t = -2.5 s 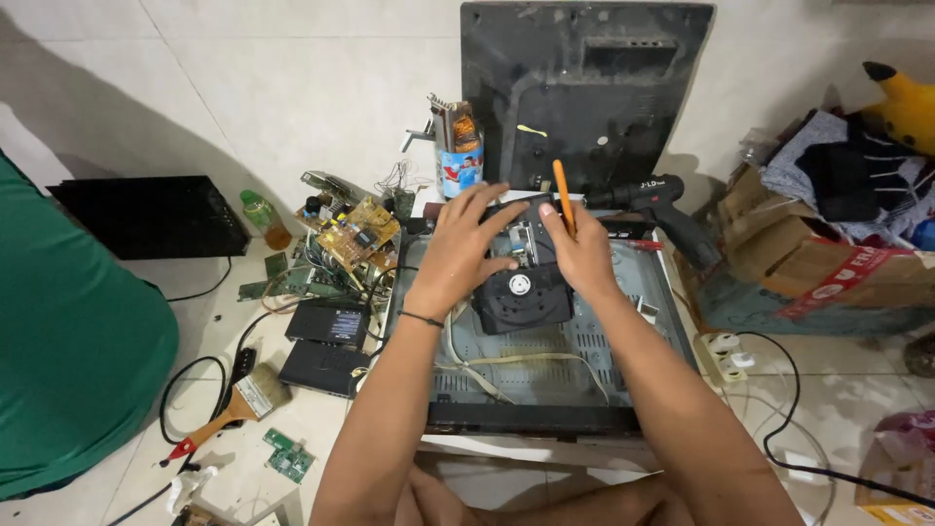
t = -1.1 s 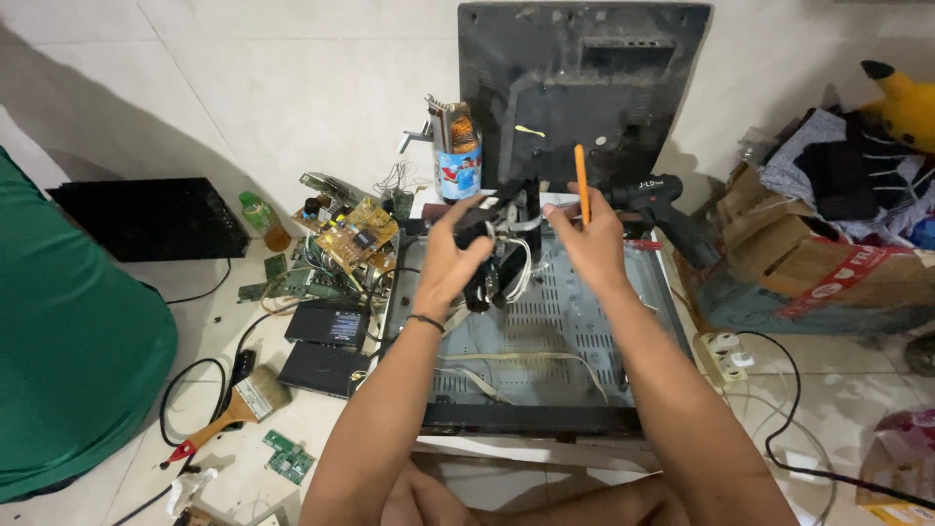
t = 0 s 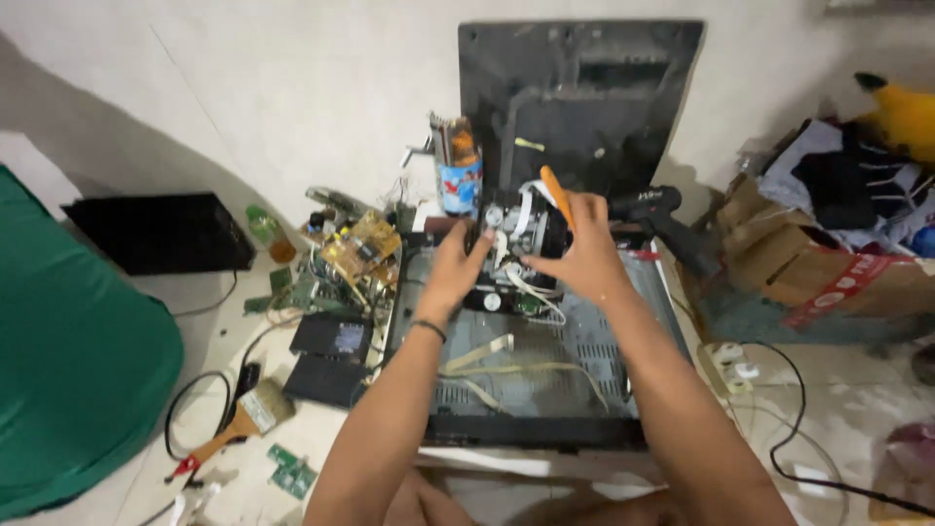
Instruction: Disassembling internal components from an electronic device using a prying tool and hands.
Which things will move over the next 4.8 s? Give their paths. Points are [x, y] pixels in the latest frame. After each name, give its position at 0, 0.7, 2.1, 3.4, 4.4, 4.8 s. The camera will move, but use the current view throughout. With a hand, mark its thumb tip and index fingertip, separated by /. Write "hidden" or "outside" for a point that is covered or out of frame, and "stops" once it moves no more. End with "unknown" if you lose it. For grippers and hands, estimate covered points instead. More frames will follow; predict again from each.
orange-handled prying tool: [558, 196] [533, 226] stops
left hand: [493, 229]/[472, 223] [507, 268]/[474, 220] [502, 264]/[474, 222] [501, 260]/[496, 226] [504, 259]/[508, 254] [499, 264]/[508, 255]

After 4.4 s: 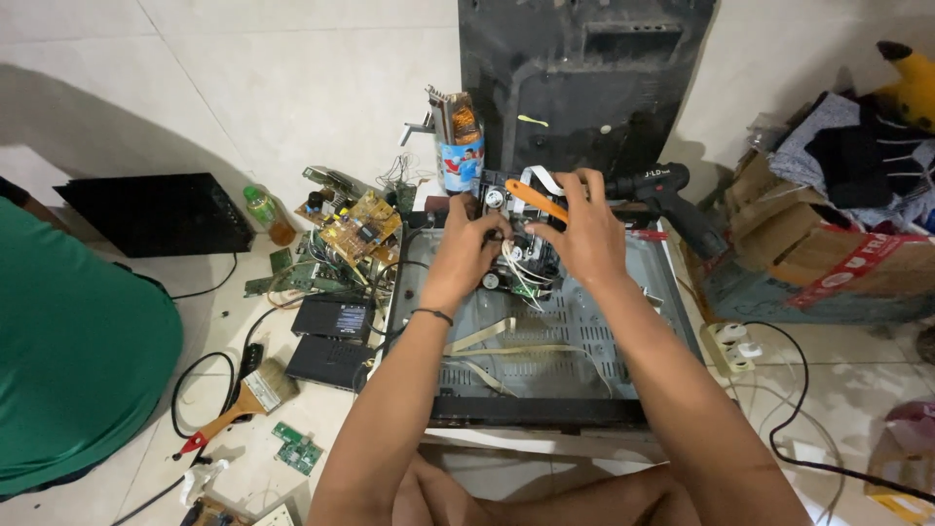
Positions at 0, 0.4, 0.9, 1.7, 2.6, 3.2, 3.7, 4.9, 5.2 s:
orange-handled prying tool: [536, 200] [533, 207] [525, 219] [523, 222] [524, 226] [527, 222] [544, 212] [526, 248] [526, 247]
left hand: [503, 237]/[508, 232] [498, 243]/[508, 233] [505, 254]/[502, 237] [508, 248]/[508, 230] [489, 266]/[495, 248] [496, 261]/[494, 245] [503, 262]/[497, 246] [496, 252]/[494, 242] [494, 254]/[494, 241]
right hand: [531, 228]/[558, 183] [528, 240]/[557, 182] [526, 234]/[555, 181] [527, 231]/[554, 180] [528, 233]/[557, 179] [530, 227]/[555, 189] [536, 223]/[565, 189] [521, 267]/[539, 215] [521, 268]/[542, 220]

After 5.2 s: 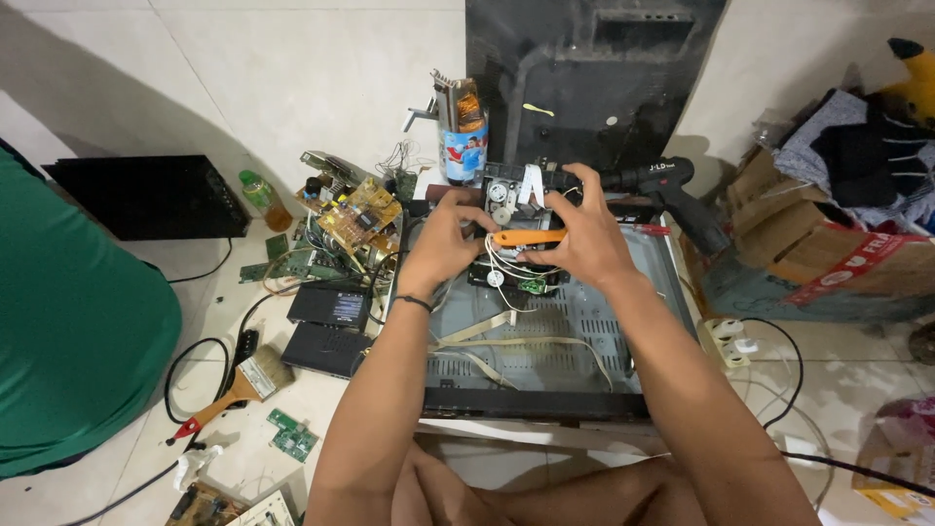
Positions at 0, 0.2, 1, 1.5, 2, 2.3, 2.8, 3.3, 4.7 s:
black optical disc drive mechanism with wires: [522, 229] [522, 230] [522, 230] [524, 234] [535, 239] [542, 234] [539, 166] [491, 144] [497, 205]
orange-handled prying tool: [529, 237] [529, 236] [533, 234] [546, 218] [567, 197] [573, 188] [617, 164] [571, 174] [556, 190]
left hand: [497, 243]/[497, 230] [494, 243]/[496, 231] [497, 240]/[497, 229] [506, 241]/[499, 230] [521, 241]/[515, 228] [519, 222]/[519, 184] [531, 223]/[507, 183] [462, 160]/[439, 149] [474, 168]/[453, 160]
right hand: [523, 258]/[545, 210] [523, 257]/[544, 211] [527, 239]/[544, 212] [546, 217]/[568, 177] [567, 207]/[579, 189] [578, 199]/[588, 187] [593, 169]/[609, 192] [547, 189]/[559, 216] [531, 209]/[535, 204]

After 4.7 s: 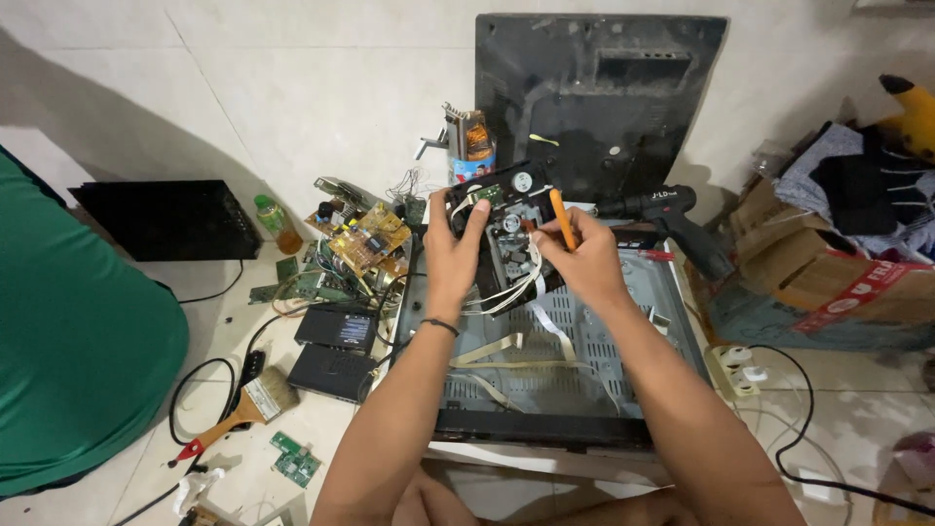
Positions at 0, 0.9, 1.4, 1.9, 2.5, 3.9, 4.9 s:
orange-handled prying tool: [562, 219] [567, 233] [555, 233] [552, 231] [572, 218] [583, 216] [583, 221]
left hand: [484, 199]/[464, 191] [475, 198]/[459, 191] [476, 198]/[459, 187] [478, 199]/[456, 181] [472, 200]/[457, 173] [520, 222]/[470, 170] [517, 225]/[471, 169]
right hand: [538, 237]/[542, 233] [540, 240]/[538, 230] [529, 244]/[546, 223] [529, 246]/[547, 220] [529, 251]/[567, 211] [533, 247]/[552, 203] [534, 246]/[557, 204]

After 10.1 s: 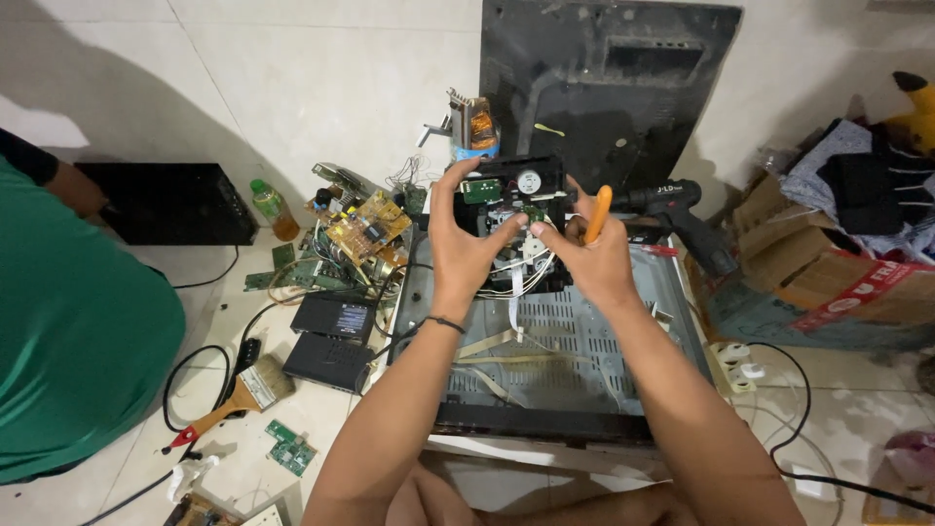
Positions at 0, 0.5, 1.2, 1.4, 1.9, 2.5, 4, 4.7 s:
orange-handled prying tool: [599, 213] [599, 213] [590, 219] [591, 219] [581, 224] stops
right hand: [537, 228]/[566, 176] [541, 223]/[553, 185] [549, 238]/[557, 188] [548, 234]/[555, 185] [546, 235]/[559, 198] [542, 238]/[562, 212] [537, 238]/[557, 227] [532, 241]/[551, 216]

